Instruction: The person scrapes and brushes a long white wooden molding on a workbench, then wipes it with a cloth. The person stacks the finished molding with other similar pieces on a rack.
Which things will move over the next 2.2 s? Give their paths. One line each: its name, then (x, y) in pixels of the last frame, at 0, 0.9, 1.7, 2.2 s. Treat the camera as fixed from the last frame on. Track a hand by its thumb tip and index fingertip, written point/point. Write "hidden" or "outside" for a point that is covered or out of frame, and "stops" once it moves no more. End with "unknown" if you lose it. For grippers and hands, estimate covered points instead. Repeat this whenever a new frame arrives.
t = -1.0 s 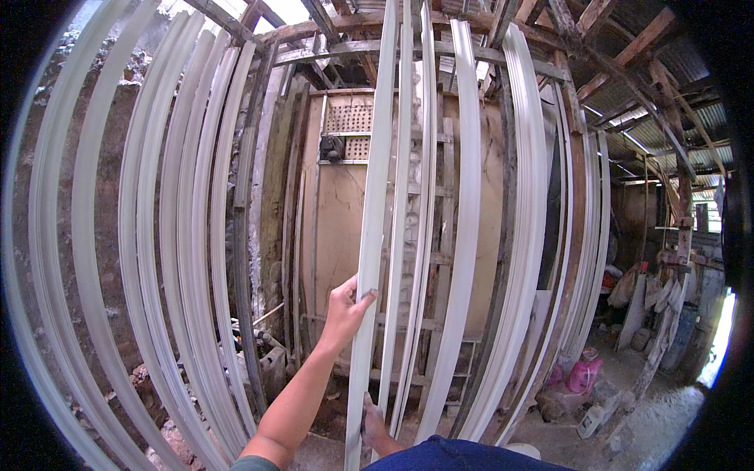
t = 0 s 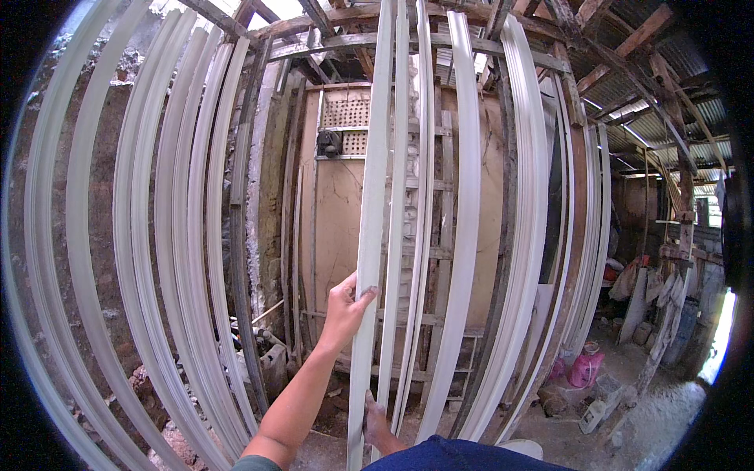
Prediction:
long white wooden molding: (372, 224) (377, 224) (370, 244) (364, 268)
left hand: (376, 288)/(375, 274) (381, 289)/(379, 275) (373, 324)/(370, 309) (351, 319)/(345, 296)
right hand: (367, 392)/(354, 397) (367, 393)/(355, 397) (360, 402)/(351, 402) (399, 458)/(400, 453)

